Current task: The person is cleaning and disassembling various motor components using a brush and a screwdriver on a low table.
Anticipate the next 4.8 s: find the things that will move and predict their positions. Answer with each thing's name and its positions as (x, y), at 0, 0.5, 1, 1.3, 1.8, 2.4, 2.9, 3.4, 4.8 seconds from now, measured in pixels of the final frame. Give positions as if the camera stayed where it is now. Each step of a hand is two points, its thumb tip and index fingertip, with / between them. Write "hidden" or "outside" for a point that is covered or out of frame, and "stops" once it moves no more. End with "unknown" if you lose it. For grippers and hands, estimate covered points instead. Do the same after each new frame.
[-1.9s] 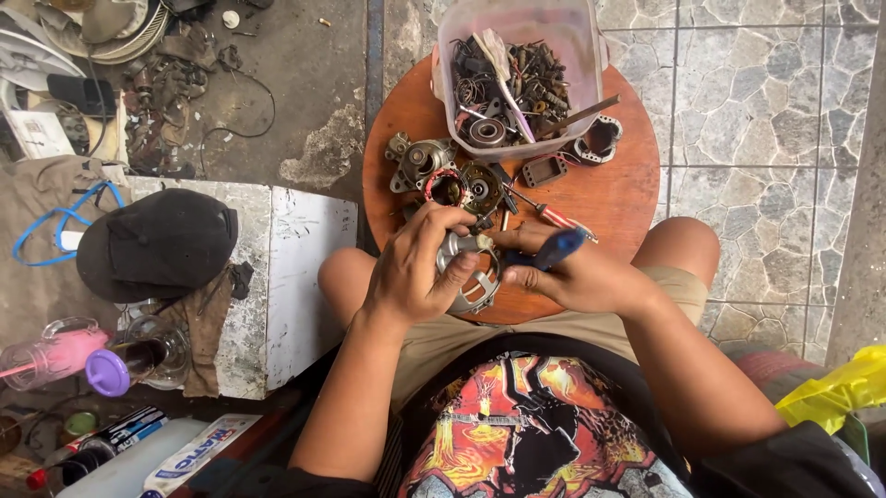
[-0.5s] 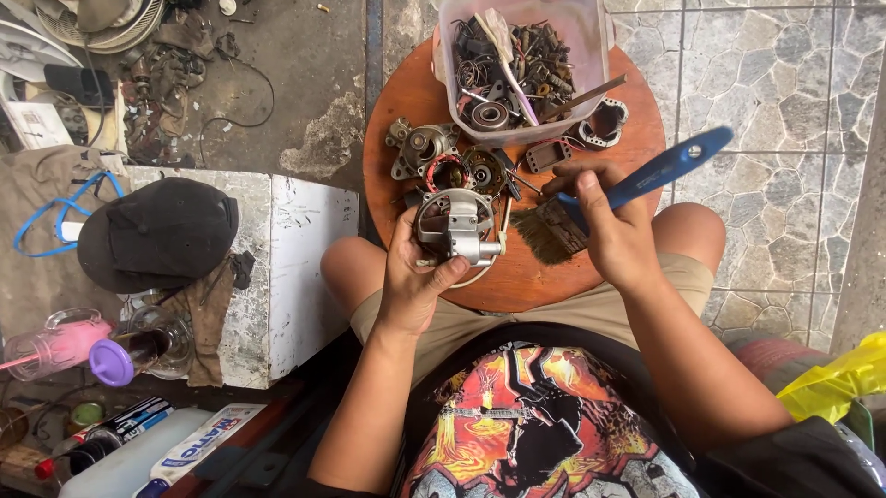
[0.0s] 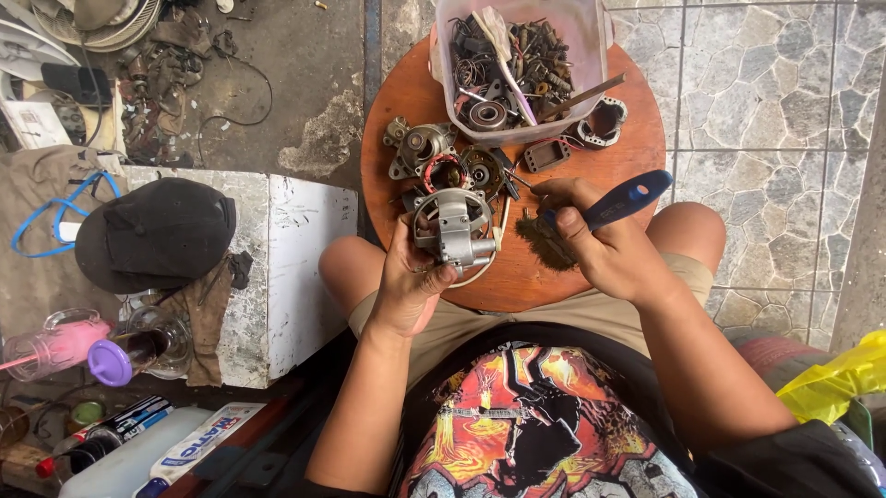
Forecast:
silver metal motor housing: (455, 230) (456, 227) (453, 231) (461, 236) (453, 238) (452, 246) (444, 267) (455, 266) (428, 222)
blue-handled paintbrush: (592, 219) (615, 201) (638, 201) (590, 243) (597, 230) (648, 196) (575, 206) (587, 201) (549, 198)
left hand: (461, 264)/(432, 216) (469, 264)/(436, 218) (490, 274)/(441, 222) (495, 277)/(448, 227) (488, 277)/(436, 230) (476, 290)/(435, 239) (472, 312)/(426, 262) (479, 314)/(434, 259) (379, 249)/(412, 213)
right hand: (567, 209)/(538, 190) (602, 184)/(556, 184) (540, 213)/(564, 164) (533, 251)/(519, 230) (550, 240)/(540, 213) (562, 225)/(564, 180) (523, 242)/(510, 209) (513, 235)/(505, 204) (498, 252)/(501, 226)

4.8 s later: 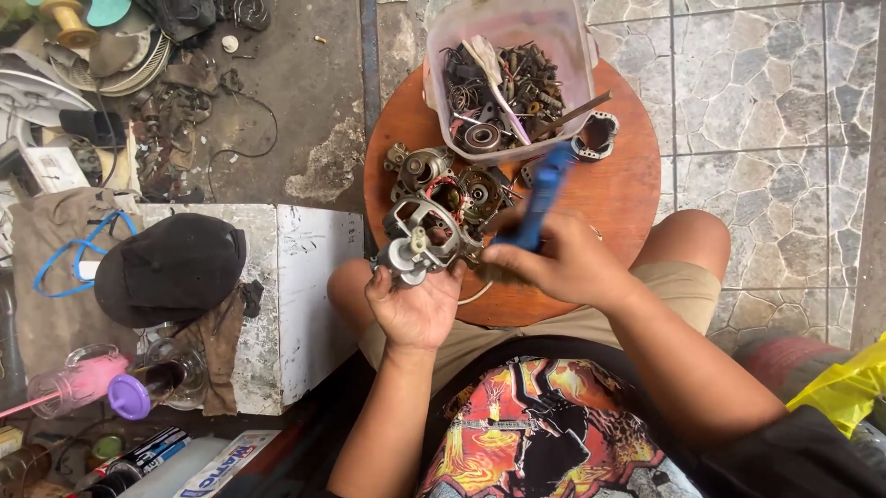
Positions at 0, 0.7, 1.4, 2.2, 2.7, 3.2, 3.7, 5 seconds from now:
silver metal motor housing: (421, 239) (439, 244) (441, 266) (409, 248) (403, 239) (410, 239) (419, 237) (447, 252)
blue-handled paintbrush: (534, 210) (538, 186) (561, 253) (567, 248) (570, 243) (514, 261) (552, 221) (524, 230)
left hand: (375, 267)/(406, 232) (469, 279)/(419, 201) (476, 296)/(426, 234) (415, 251)/(400, 224) (369, 231)/(394, 226) (384, 228)/(394, 227) (392, 228)/(409, 223) (476, 300)/(429, 211)
right hand: (488, 265)/(490, 240) (502, 216)/(499, 203) (501, 263)/(494, 229) (513, 258)/(507, 222) (515, 248)/(518, 211) (469, 250)/(469, 223) (478, 207)/(487, 172) (484, 265)/(482, 239)

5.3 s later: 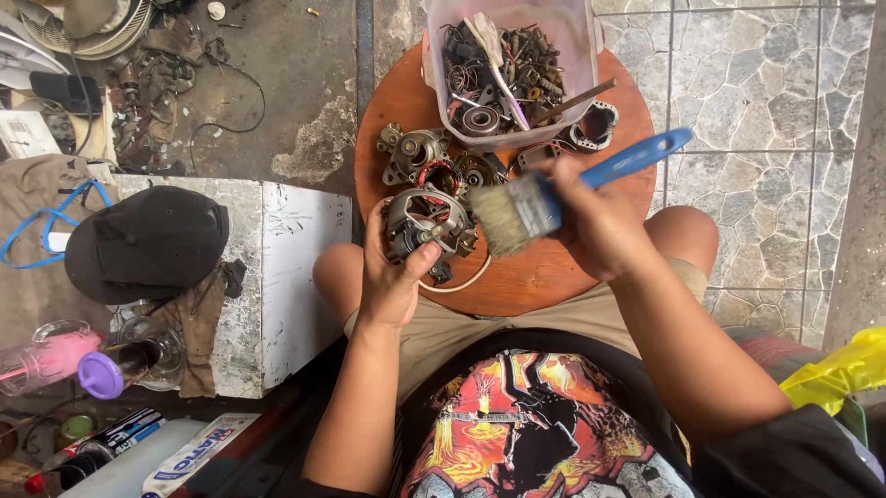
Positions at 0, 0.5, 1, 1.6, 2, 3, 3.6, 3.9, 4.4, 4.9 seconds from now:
silver metal motor housing: (426, 228) (396, 222) (404, 223) (409, 212) (409, 221) (441, 247) stops
blue-handled paintbrush: (581, 184) (541, 246) (530, 249) (551, 239) (546, 257) (533, 284) (560, 264) (544, 239) (532, 286) (545, 242)
left hand: (442, 244)/(404, 191) (382, 221)/(381, 200) (391, 227)/(395, 208) (372, 214)/(395, 197) (398, 210)/(400, 192) (411, 244)/(430, 204) (404, 249)/(431, 203) (441, 281)/(435, 208) (409, 234)/(436, 204) (445, 264)/(441, 203)
right hand: (564, 161)/(532, 162) (491, 253)/(487, 219) (485, 249)/(479, 214) (496, 236)/(499, 202) (502, 249)/(497, 223) (474, 267)/(460, 250) (495, 267)/(485, 233) (486, 261)/(481, 223) (471, 271)/(446, 244) (490, 247)/(483, 213)

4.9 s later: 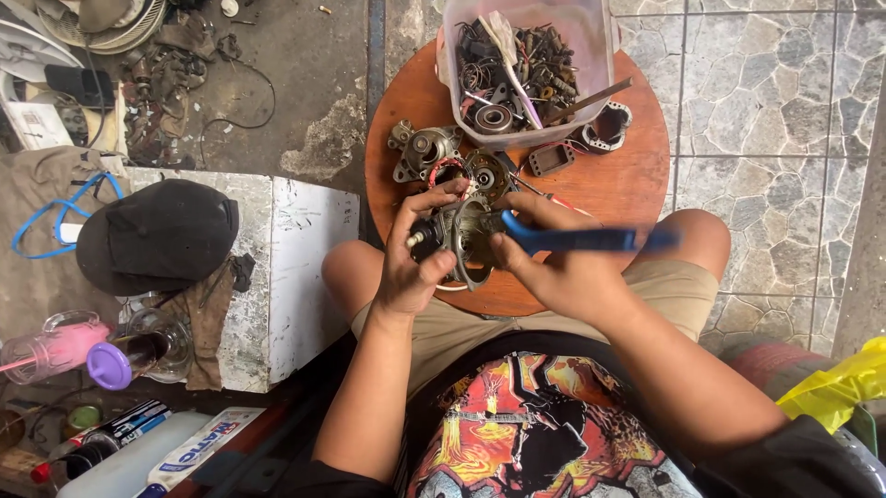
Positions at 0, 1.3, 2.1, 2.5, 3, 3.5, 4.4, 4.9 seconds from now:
silver metal motor housing: (454, 242) (458, 240) (452, 247) (462, 249) (467, 252) stops
blue-handled paintbrush: (556, 239) (588, 207) (546, 248) (578, 226) (606, 210) (561, 281) (584, 202) (585, 226)
left hand: (456, 258)/(453, 197) (494, 279)/(449, 203) (466, 281)/(445, 211) (495, 297)/(462, 223) (496, 292)/(466, 214) (441, 251)/(466, 212) (507, 305)/(464, 218) (502, 316)/(458, 199)
right hand: (501, 243)/(495, 208) (518, 205)/(523, 169) (501, 258)/(489, 217) (502, 244)/(499, 215) (538, 219)/(539, 191) (499, 279)/(476, 262) (520, 220)/(518, 207) (520, 255)/(515, 224)

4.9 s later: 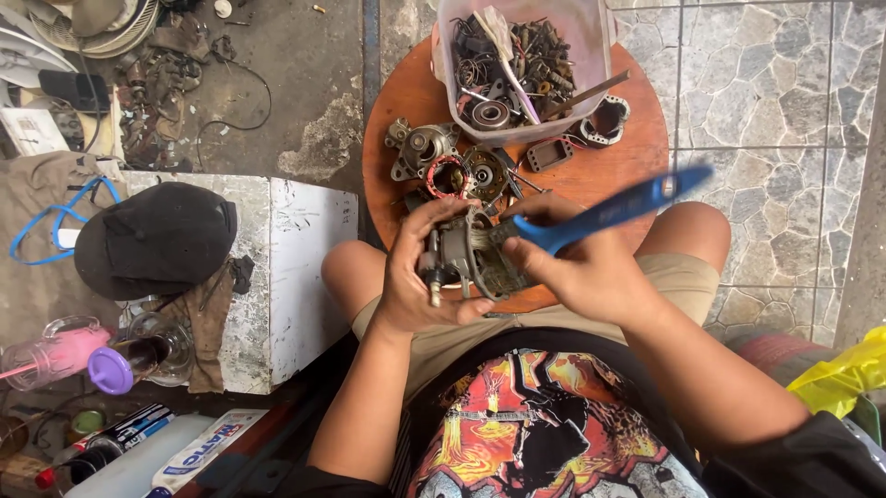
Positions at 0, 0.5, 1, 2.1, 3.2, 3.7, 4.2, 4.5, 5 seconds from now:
silver metal motor housing: (465, 256) (449, 249) (449, 234) (464, 232) (463, 229) (468, 270) (419, 203) (401, 228) (430, 239)
blue-handled paintbrush: (581, 225) (574, 248) (600, 209) (591, 252) (565, 229) (565, 353) (633, 182) (535, 204) (504, 195)
left hand: (499, 318)/(452, 201) (464, 302)/(427, 190) (441, 282)/(426, 185) (484, 281)/(448, 190) (485, 260)/(455, 181) (433, 240)/(490, 225) (386, 203)/(381, 171) (364, 230)/(382, 197) (404, 244)/(396, 194)
right hand: (516, 256)/(510, 225) (497, 244)/(488, 213) (568, 210)/(555, 189) (518, 249)/(531, 215) (499, 227)/(501, 191) (494, 317)/(466, 327) (567, 184)/(573, 158) (515, 235)/(532, 219) (526, 242)/(531, 202)

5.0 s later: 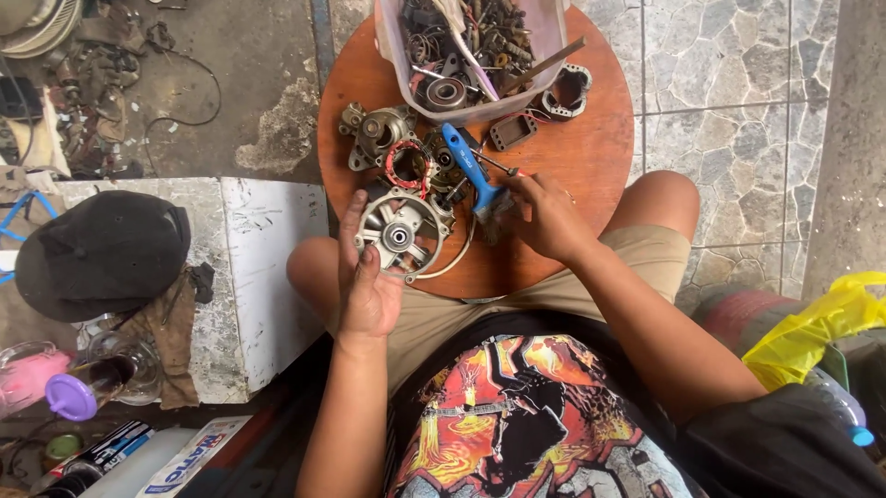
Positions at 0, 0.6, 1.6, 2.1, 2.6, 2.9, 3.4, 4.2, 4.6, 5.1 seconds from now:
silver metal motor housing: (399, 235) (412, 249) (432, 246) (410, 252) (409, 247) (413, 251) (487, 231) (476, 256) (411, 222) (419, 234)
blue-handled paintbrush: (476, 180) (519, 166) (518, 139) stops
red-handled screwdriver: (503, 167) (503, 167) (503, 167) (503, 167) (503, 167) (503, 167) (503, 167) (503, 167) (503, 167) (524, 161)
small metal screw: hidden hidden hidden (514, 201) (535, 201) (482, 237) hidden hidden hidden hidden
left hand: (369, 243)/(360, 189) (389, 254)/(381, 193) (426, 275)/(391, 193) (374, 255)/(391, 196) (385, 233)/(392, 199) (390, 230)/(405, 216) (460, 220)/(462, 189) (480, 313)/(450, 197) (387, 229)/(395, 174) (415, 241)/(411, 190)
right hand: (502, 226)/(505, 184) (536, 193)/(536, 170) (501, 222)/(506, 203) (516, 204)/(516, 198) (542, 204)/(531, 193) (493, 232)/(485, 238) (528, 208)/(510, 227) (489, 284)/(489, 223) (507, 214)/(503, 203) (531, 198)/(533, 180)

